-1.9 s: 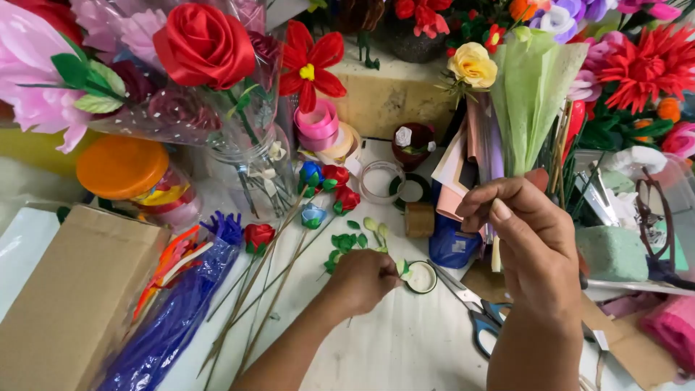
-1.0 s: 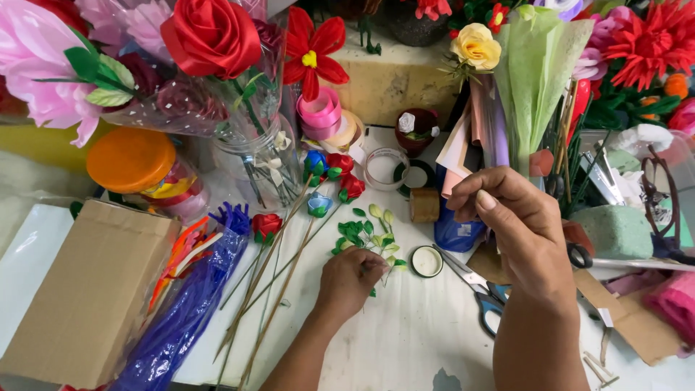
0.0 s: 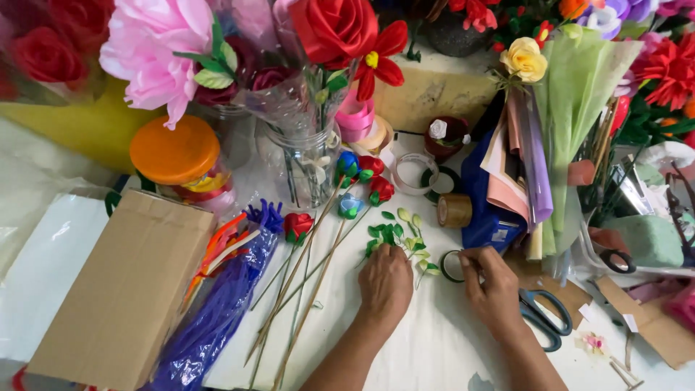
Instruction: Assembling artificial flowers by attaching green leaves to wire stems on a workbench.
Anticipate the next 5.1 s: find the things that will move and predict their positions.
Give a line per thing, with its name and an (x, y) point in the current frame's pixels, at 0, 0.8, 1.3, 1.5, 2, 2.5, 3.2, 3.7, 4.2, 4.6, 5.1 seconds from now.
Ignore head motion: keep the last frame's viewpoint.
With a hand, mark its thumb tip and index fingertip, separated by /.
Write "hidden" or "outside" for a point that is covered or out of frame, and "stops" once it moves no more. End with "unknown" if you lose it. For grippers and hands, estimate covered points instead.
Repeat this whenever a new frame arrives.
pale green leaf sprig on wire: hidden hidden hidden hidden hidden hidden (420, 240) (420, 240) (423, 233) (427, 228) (422, 223)
left hand: (405, 261)/(401, 258) (409, 264)/(402, 260) (410, 263)/(404, 266) (410, 262)/(403, 263) (415, 265)/(406, 256) (413, 267)/(407, 262) (408, 263)/(406, 257) (399, 274)/(402, 252) (415, 246)/(409, 246) (425, 226)/(424, 231) (422, 223)/(418, 231)
right hand: (466, 259)/(463, 262) (461, 260)/(459, 260) (458, 262)/(458, 262) (455, 261)/(457, 260) (455, 263)/(456, 263) (454, 264)/(453, 264) (455, 272)/(451, 264) (443, 268)/(442, 266) (456, 266)/(450, 262) (456, 244)/(448, 243) (431, 228)/(424, 227)

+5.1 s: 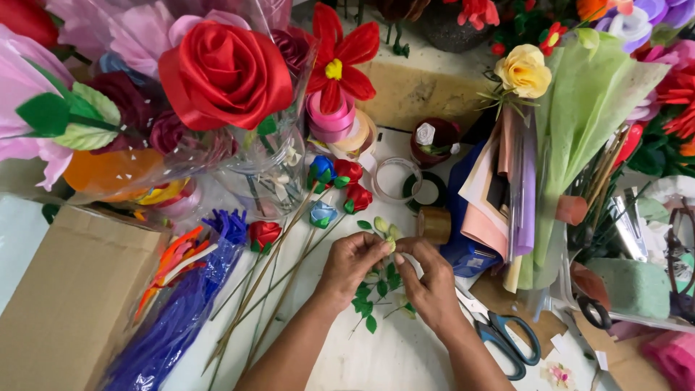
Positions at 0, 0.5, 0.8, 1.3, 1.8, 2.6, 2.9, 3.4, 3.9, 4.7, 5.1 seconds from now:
pale green leaf sprig on wire: (390, 247) (399, 252) (399, 250) (401, 250) (401, 250) (390, 244) (389, 245) (390, 245) (387, 245) (378, 239) (384, 241)
left hand: (390, 246)/(386, 253) (389, 248)/(392, 250) (397, 258)/(396, 248) (403, 262)/(400, 250) (402, 261)/(396, 242) (393, 253)/(379, 244) (390, 255)/(374, 250) (389, 254)/(363, 256) (389, 252)/(366, 252) (379, 245)/(357, 247) (387, 251)/(366, 249)
right hand: (397, 255)/(391, 251) (406, 254)/(405, 261) (406, 255)/(402, 257) (409, 254)/(406, 257) (410, 253)/(406, 259) (394, 259)/(385, 265) (397, 267)/(381, 269) (396, 264)/(397, 269) (395, 266)/(389, 278) (410, 252)/(390, 256) (392, 263)/(392, 270)

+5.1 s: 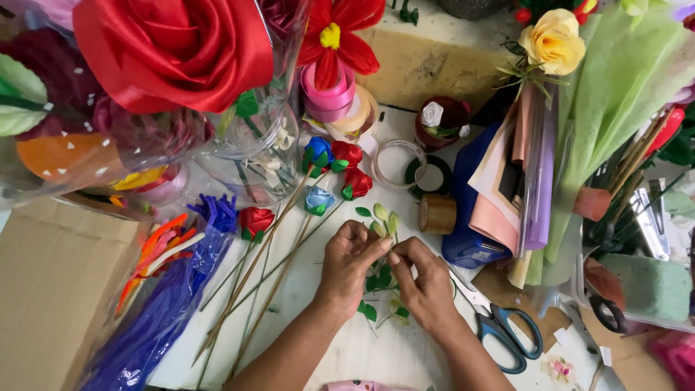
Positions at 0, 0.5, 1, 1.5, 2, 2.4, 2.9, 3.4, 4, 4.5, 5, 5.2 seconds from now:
pale green leaf sprig on wire: (386, 231) (402, 234) (392, 306) (417, 290) (423, 294) (412, 280) (409, 288) (425, 284) (422, 289) (394, 265) (396, 259) (397, 258)
dark green leaf on wire: hidden hidden hidden (348, 265) (348, 265) (348, 265) (348, 265) (348, 265) (358, 259) (389, 279) (395, 277) (396, 276)
left hand: (389, 242)/(365, 240) (393, 248)/(378, 222) (370, 325)/(369, 315) outside unknown
right hand: (393, 255)/(394, 262) (409, 256)/(399, 262) (401, 328)/(398, 333) (426, 314)/(420, 313) (430, 314)/(427, 319) (424, 298)/(419, 303) (422, 308)/(416, 309) (433, 307)/(427, 306) (429, 313)/(426, 318) (404, 284)/(400, 291) stops

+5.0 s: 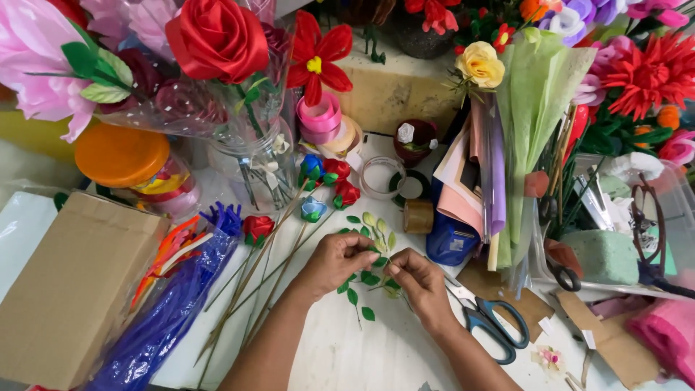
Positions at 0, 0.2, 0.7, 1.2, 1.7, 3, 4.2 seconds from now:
pale green leaf sprig on wire: (380, 249) (381, 249) (381, 246) (386, 247) (381, 241) (402, 277) (403, 274)
dark green leaf on wire: (379, 262) (380, 262) (381, 262) hidden hidden (411, 262) (412, 265)
left hand: (377, 256)/(377, 249) (376, 254)/(374, 252) (380, 251)/(381, 247) (393, 260)/(390, 256) (387, 254)/(386, 255) (394, 287)/(395, 285) (392, 280)/(391, 278)
right hand: (392, 266)/(390, 274) (392, 267)/(388, 274) (392, 267)/(389, 275) (396, 263)/(394, 267) (403, 263)/(392, 258) (416, 255)/(413, 260) (418, 257)/(414, 263)

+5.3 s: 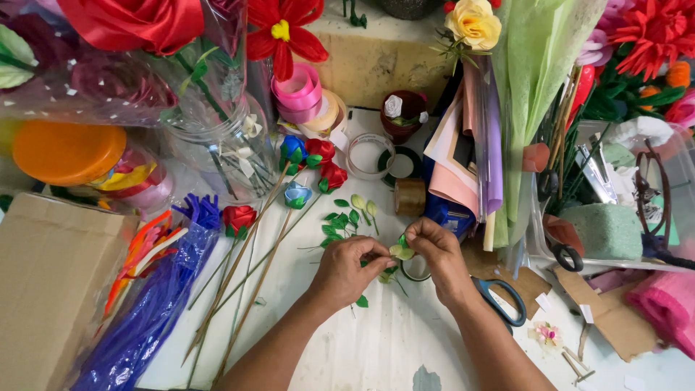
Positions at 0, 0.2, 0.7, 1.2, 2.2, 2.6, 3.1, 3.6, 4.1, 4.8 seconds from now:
pale green leaf sprig on wire: (401, 252) (401, 251) (401, 248) (401, 249) (398, 247) (392, 240) (385, 235) (386, 238) stops
left hand: (389, 260)/(391, 256) (389, 260)/(391, 251) (389, 259)/(392, 235) (390, 256)/(392, 245) (394, 255)/(392, 254) (390, 250)/(389, 248) (389, 248)/(391, 245) (392, 252)/(393, 253) stops
right hand: (410, 237)/(407, 241) (410, 238)/(407, 241) (409, 239)/(405, 243) (412, 237)/(409, 240) (407, 232)/(405, 238) (409, 227)/(397, 236) (397, 237)/(394, 245) (395, 238)/(394, 247) (397, 237)/(391, 232) (401, 241)/(396, 246)

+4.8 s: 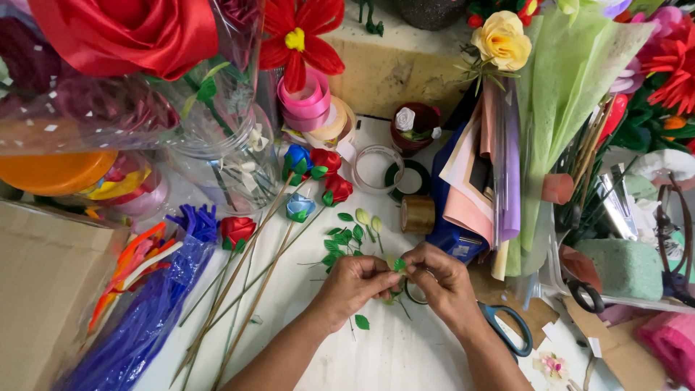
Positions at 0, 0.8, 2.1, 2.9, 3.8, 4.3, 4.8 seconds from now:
pale green leaf sprig on wire: (393, 264) (396, 266) (388, 249) (393, 258) (399, 266) stops
dark green leaf on wire: (400, 264) (397, 265) (376, 245) (385, 254) (391, 264) (394, 262) (396, 261)
left hand: (400, 277)/(399, 281) (404, 278)/(397, 286) (386, 259)/(387, 260) (393, 267)/(389, 264) (395, 277)/(394, 273) (397, 282)/(398, 285) (397, 280)/(392, 283)
right hand: (409, 264)/(402, 270) (401, 265)/(406, 272) (389, 271)/(383, 277) (392, 273)/(386, 277) (407, 264)/(397, 272) (406, 268)/(403, 275) (418, 260)/(409, 273)

